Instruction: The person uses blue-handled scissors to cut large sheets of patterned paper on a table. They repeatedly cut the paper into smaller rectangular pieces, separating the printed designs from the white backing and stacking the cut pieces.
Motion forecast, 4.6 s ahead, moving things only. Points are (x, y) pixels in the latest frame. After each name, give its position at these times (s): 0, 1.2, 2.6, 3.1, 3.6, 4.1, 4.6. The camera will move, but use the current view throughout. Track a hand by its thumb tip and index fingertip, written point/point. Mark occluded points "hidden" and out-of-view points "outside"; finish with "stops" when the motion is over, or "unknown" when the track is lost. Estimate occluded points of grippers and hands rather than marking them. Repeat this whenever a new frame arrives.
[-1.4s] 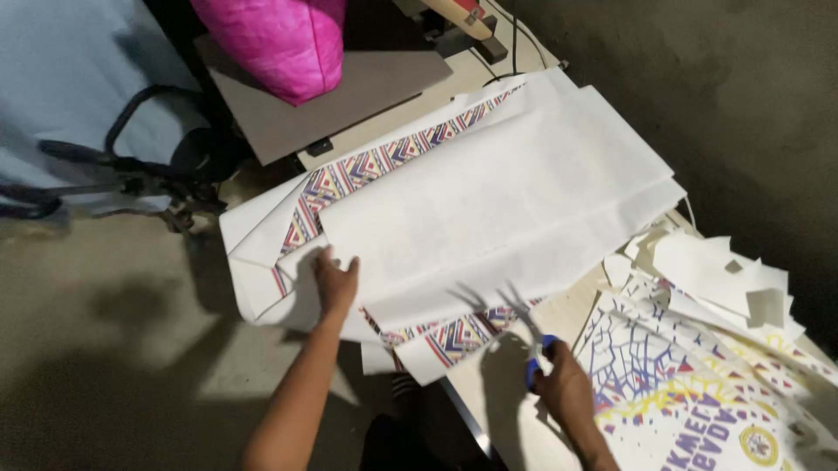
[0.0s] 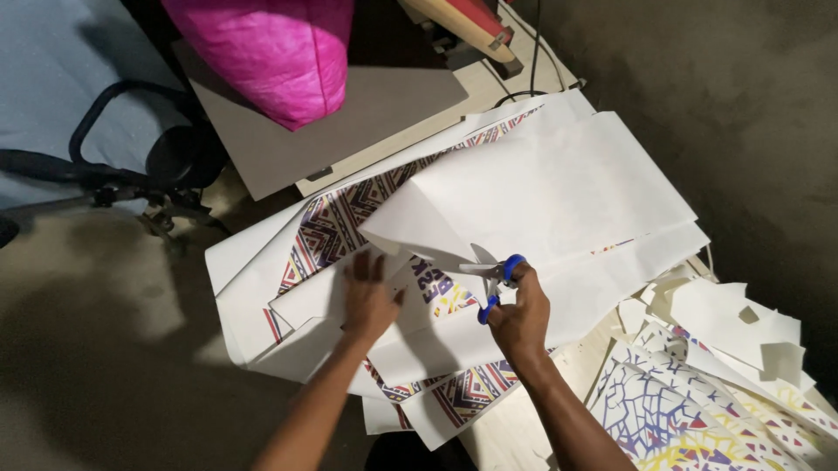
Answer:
blue-handled scissors: (492, 279) (522, 233) (331, 393) (393, 309) outside outside outside
long printed paper sheet: (504, 209) (419, 211) (409, 259) (404, 240) (694, 160) (729, 319) (653, 328)
left hand: (405, 288)/(382, 253) (237, 180)/(267, 172) (228, 331)/(260, 323) (240, 316)/(272, 309) (597, 425)/(614, 380) (524, 240)/(528, 234) (536, 265)/(508, 244)
right hand: (496, 297)/(509, 269) (504, 227)/(530, 215) (338, 387)/(315, 353) (390, 313)/(389, 287) outside outside outside

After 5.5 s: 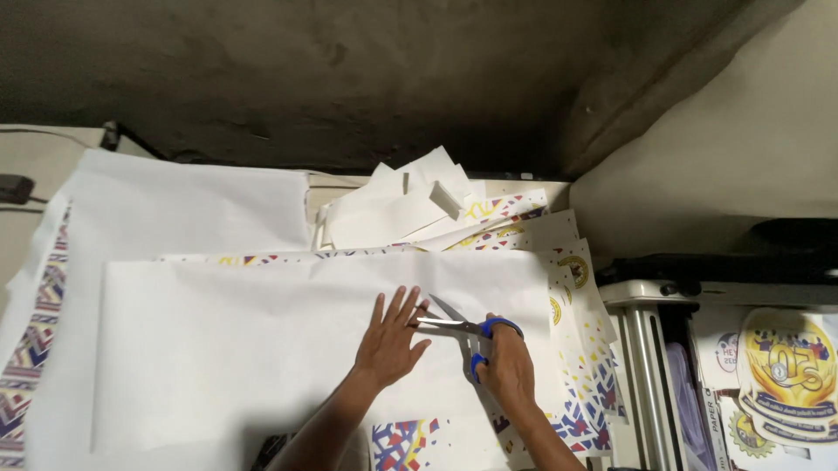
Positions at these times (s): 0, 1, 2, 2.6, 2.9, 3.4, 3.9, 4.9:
blue-handled scissors: (471, 332) (560, 279) (535, 252) (490, 306) (433, 355) (423, 383) (394, 405) (311, 407)
long printed paper sheet: (327, 340) (330, 346) (327, 347) (291, 354) (293, 349) (184, 373) (134, 374) (185, 361)
left hand: (429, 341)/(425, 300) (442, 332)/(454, 297) (471, 328)/(472, 284) (503, 374)/(467, 322) (355, 360)/(350, 357) outside outside outside
right hand: (480, 362)/(492, 318) (541, 297)/(546, 281) (509, 268)/(537, 257) (468, 326)/(480, 313) (408, 382)/(422, 360) (409, 405)/(419, 391) (381, 428)/(389, 417) (292, 425)/(302, 411)

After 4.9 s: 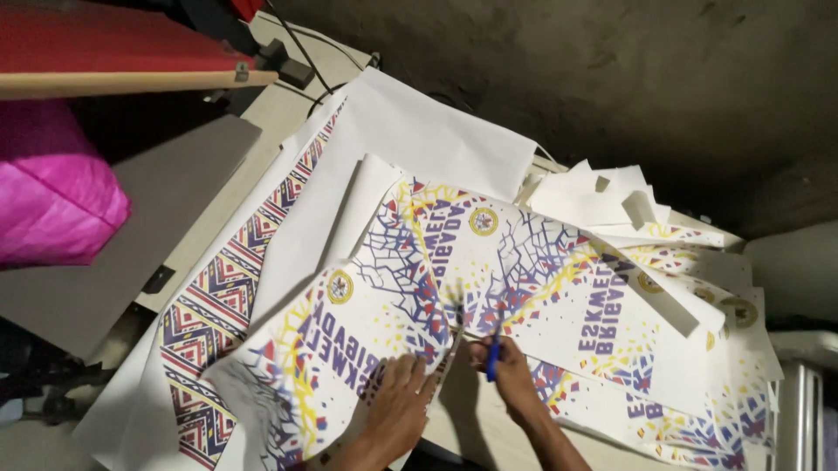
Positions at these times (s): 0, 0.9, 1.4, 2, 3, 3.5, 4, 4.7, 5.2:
blue-handled scissors: (495, 343) (740, 373) outside outside outside (728, 466) (736, 445) (738, 431) (738, 410)
left hand: (429, 419)/(434, 373) (571, 394)/(569, 379) (685, 409)/(703, 400) (681, 406)/(694, 398) (713, 445)/(706, 421) (718, 449)/(709, 426) (725, 458)/(721, 434) (730, 466)/(728, 444) outside/(730, 452)
right hand: (478, 350)/(480, 344) (711, 377)/(714, 378) outside outside outside (713, 463)/outside (727, 444)/(708, 456) (725, 424)/(710, 436) (727, 403)/(703, 411)

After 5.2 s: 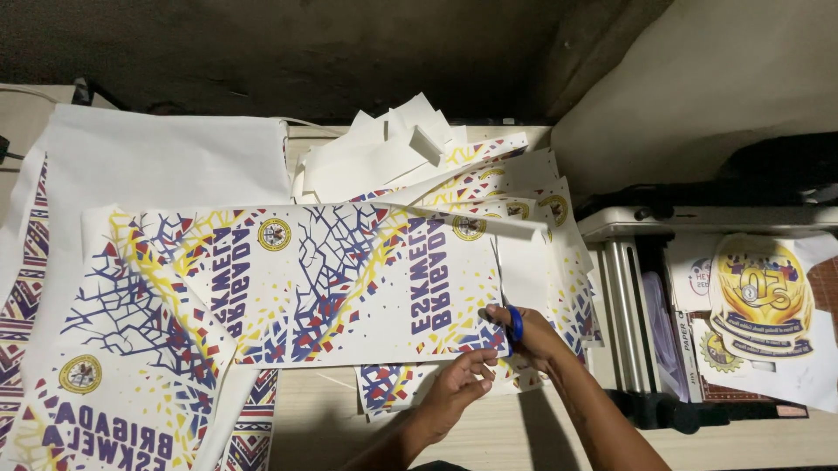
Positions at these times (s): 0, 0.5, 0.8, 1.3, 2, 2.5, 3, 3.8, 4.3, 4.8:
blue-handled scissors: (508, 309) (512, 290) (513, 287) (512, 277) (544, 302) (546, 328) (514, 323) (477, 352) (409, 444) (347, 452)
long printed paper sheet: (223, 288) (227, 286) (228, 284) (232, 286) (216, 296) (216, 296) (216, 296) (216, 296) (217, 307) (226, 314)
white paper offcut strip: hidden hidden hidden hidden (517, 281) (524, 266) (361, 145) (357, 166) stops
left hand: (492, 385)/(497, 357) (495, 398)/(502, 368) (494, 399)/(501, 368) (492, 402)/(500, 374) (497, 303)/(499, 305) (522, 209)/(534, 197) (289, 165)/(289, 145) (295, 392)/(299, 382) (317, 351)/(322, 347) (327, 363)/(330, 357)
right hand: (491, 309)/(488, 321) (491, 291)/(487, 298) (492, 288)/(491, 295) (490, 271)/(487, 278) (522, 313)/(521, 321) (524, 338)/(523, 340) (491, 338)/(496, 338) (458, 371)/(464, 367) (401, 463)/(402, 464) (333, 458)/(334, 470)

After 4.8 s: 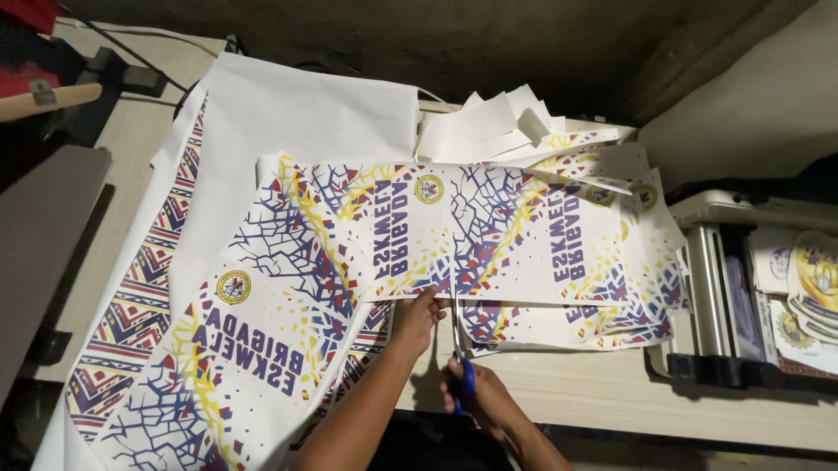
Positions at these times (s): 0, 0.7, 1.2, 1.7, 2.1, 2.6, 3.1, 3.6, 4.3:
blue-handled scissors: (461, 358) (454, 348) (446, 310) (447, 300) (447, 298) (447, 286) (450, 268) (453, 253) (450, 237)
long printed paper sheet: (334, 242) (330, 241) (320, 244) (321, 254) (319, 252) (311, 251) (309, 254) (303, 258) (285, 262)
left hand: (434, 288)/(434, 286) (430, 294)/(428, 294) (427, 301)/(422, 297) (424, 308)/(426, 312) (423, 307)/(424, 308) (426, 312)/(429, 312) (426, 318)/(428, 317) (427, 322)/(427, 317) (424, 327)/(425, 319)
right hand: (452, 359)/(445, 375) (445, 352)/(442, 363) (440, 312)/(434, 331) (442, 299)/(431, 318) (440, 300)/(438, 318) (438, 284)/(435, 300) (441, 266)/(433, 279) (441, 251)/(432, 264) (435, 246)/(434, 254)

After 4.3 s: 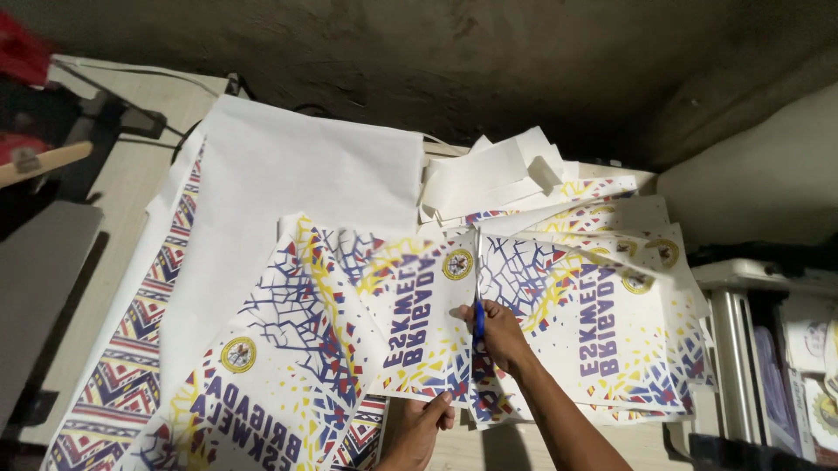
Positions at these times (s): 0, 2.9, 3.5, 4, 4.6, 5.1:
blue-handled scissors: (478, 298) hidden (697, 281) (746, 253) (611, 355) (543, 425)
long printed paper sheet: (301, 314) (379, 351) (386, 265) (431, 279) (364, 281) (365, 272)
left hand: (449, 395)/(449, 382) (38, 400)/(10, 345) (151, 257)/(170, 244) (179, 290)/(153, 245) (373, 357)/(367, 343) (460, 346)/(457, 339)

